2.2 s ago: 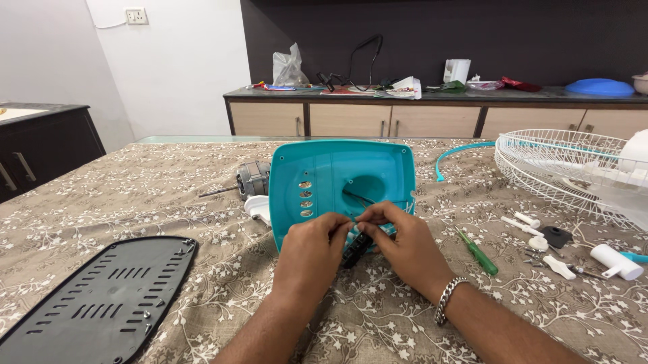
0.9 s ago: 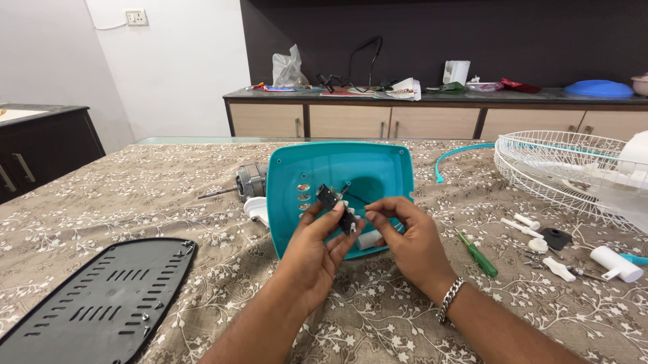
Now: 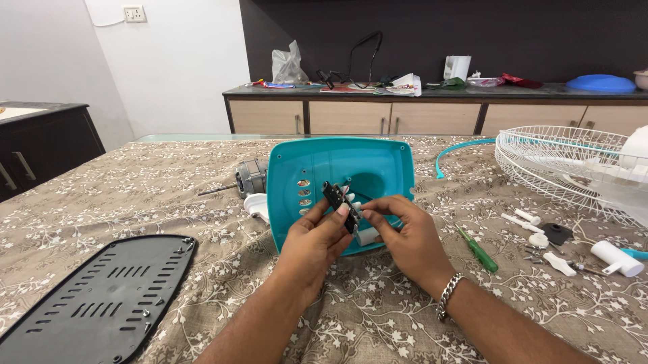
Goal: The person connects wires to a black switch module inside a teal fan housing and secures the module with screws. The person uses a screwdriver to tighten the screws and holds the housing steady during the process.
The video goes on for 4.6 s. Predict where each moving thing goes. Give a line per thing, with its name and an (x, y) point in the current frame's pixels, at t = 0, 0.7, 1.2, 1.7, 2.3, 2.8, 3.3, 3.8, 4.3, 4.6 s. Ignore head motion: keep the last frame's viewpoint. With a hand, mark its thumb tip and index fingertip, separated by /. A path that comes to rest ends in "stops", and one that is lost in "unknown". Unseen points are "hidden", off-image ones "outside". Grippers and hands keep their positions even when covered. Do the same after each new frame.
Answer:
left hand: (343, 209)/(344, 199) (345, 209)/(344, 199) (344, 210)/(342, 202) (343, 213)/(333, 205) (346, 215)/(335, 203) (350, 217)/(330, 204) (346, 216)/(334, 196) stops
right hand: (369, 216)/(364, 212) (368, 217)/(363, 213) (367, 218)/(362, 213) (364, 220)/(359, 215) (364, 221)/(361, 217) (360, 226)/(356, 221) (359, 223)/(357, 219) (360, 226)/(359, 223) stops

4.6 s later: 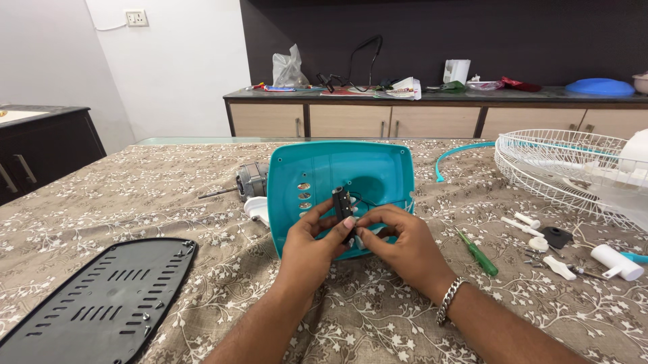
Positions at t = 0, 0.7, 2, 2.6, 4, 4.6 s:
teal fan base housing: (340, 197) (340, 197) (341, 199) (357, 202) stops
black switch module: (343, 212) (346, 214) (345, 206) (333, 205) stops
thin black wire: (366, 202) (364, 201) hidden hidden (349, 223) (349, 223)
left hand: (350, 220)/(340, 201) (352, 221)/(334, 202) (274, 188)/(272, 180) (300, 198)/(308, 189) (326, 213)/(316, 199) (330, 216)/(317, 197)
right hand: (362, 233)/(361, 226) (361, 232)/(365, 223) (351, 206)/(352, 191) (332, 202)/(340, 180) (338, 186)/(337, 177) (339, 187)/(337, 180)

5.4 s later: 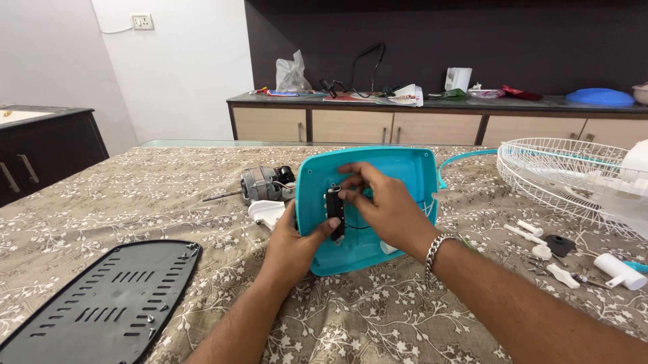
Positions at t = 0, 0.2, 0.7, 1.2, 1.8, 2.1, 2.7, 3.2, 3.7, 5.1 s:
left hand: (335, 223)/(321, 203) (331, 216)/(323, 200) (332, 217)/(320, 199) (332, 216)/(320, 201) (325, 210)/(321, 201) (327, 210)/(319, 201) (334, 221)/(322, 203) (326, 220)/(307, 198) (248, 166)/(250, 184) (151, 314)/(132, 329)
right hand: (347, 192)/(341, 175) (342, 195)/(338, 184) (345, 190)/(341, 185) (345, 185)/(341, 182) (340, 188)/(337, 184) (340, 186)/(338, 183) (352, 197)/(356, 192) (356, 245)/(361, 245) (347, 254)/(349, 252) (346, 258)/(347, 257)

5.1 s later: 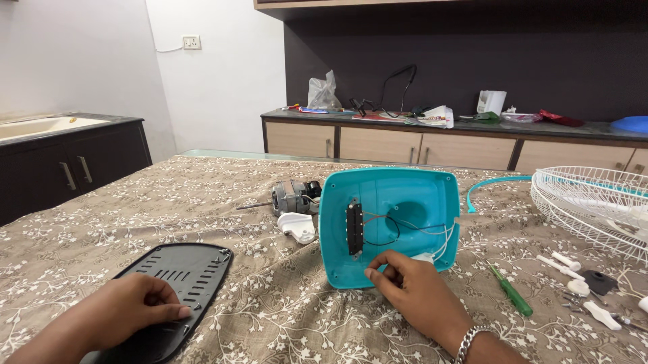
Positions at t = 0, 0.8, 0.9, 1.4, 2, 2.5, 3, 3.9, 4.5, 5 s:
black switch module: (354, 227) (354, 227) (354, 227) (354, 227) (354, 227) (368, 227) (357, 228) (350, 234) stops
small metal screw: (190, 309) (187, 310) (189, 309) (223, 252) (386, 243) (382, 244) (386, 245) (349, 209) stops
left hand: (189, 312)/(171, 325) (183, 315)/(178, 310) (184, 313)/(177, 312) (223, 256)/(213, 256) (384, 251)/(380, 238) (357, 218)/(319, 181) (359, 219)/(344, 208) (347, 215)/(341, 204) stops
right hand: (372, 275)/(374, 274) (369, 276)/(372, 275) (370, 278)/(372, 278) (370, 271)/(370, 265) (389, 245)/(375, 242) (393, 242)/(398, 257) (386, 248)/(391, 254) (361, 215)/(353, 214) (356, 207)/(351, 208) (356, 205)/(353, 203)

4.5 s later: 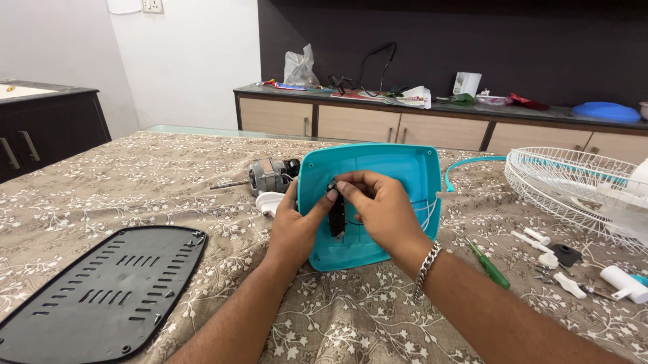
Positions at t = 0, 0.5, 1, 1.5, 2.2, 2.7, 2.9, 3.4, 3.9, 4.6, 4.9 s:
left hand: (332, 194)/(325, 181) (332, 194)/(325, 182) (333, 195)/(325, 183) (333, 195)/(326, 182) (335, 195)/(327, 183) (333, 194)/(327, 183) (335, 198)/(327, 182) (334, 198)/(326, 183) (334, 199)/(325, 181) (337, 198)/(325, 182) (339, 198)/(313, 171)
right hand: (342, 185)/(336, 186) (342, 182)/(339, 180) (341, 180)/(338, 182) (344, 180)/(340, 183) (341, 183)/(342, 179) (338, 190)/(341, 182) (339, 186)/(343, 182) (337, 191)/(341, 182) (336, 190)/(348, 186) (394, 183)/(413, 211) (463, 253)/(488, 243)

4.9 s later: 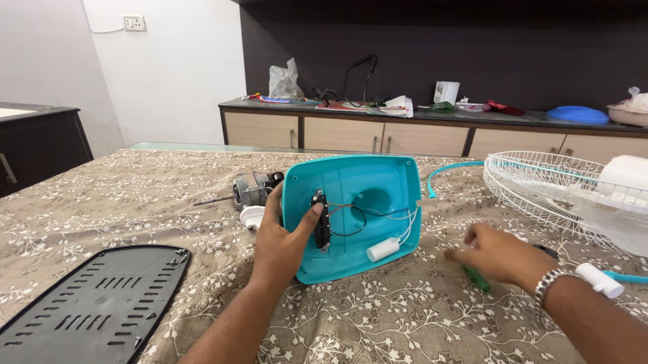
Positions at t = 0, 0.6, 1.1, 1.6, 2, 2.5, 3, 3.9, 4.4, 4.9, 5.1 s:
green screwdriver: (476, 277) (438, 183) (371, 175) (347, 202) (341, 198) (325, 199) stops
left hand: (318, 207)/(293, 182) (324, 202)/(313, 178) (326, 197)/(316, 184) (319, 199)/(313, 186) (319, 197)/(316, 184) (318, 198)/(312, 179) (318, 199)/(314, 184) stops
right hand: (444, 255)/(468, 244) (437, 190)/(437, 187) (361, 183)/(361, 175) (334, 210)/(345, 198) (327, 207)/(335, 177) (335, 209)/(313, 175) (327, 213)/(323, 171) (339, 215)/(330, 176) (340, 213)/(329, 181) (333, 213)/(318, 185) (334, 214)/(327, 178)

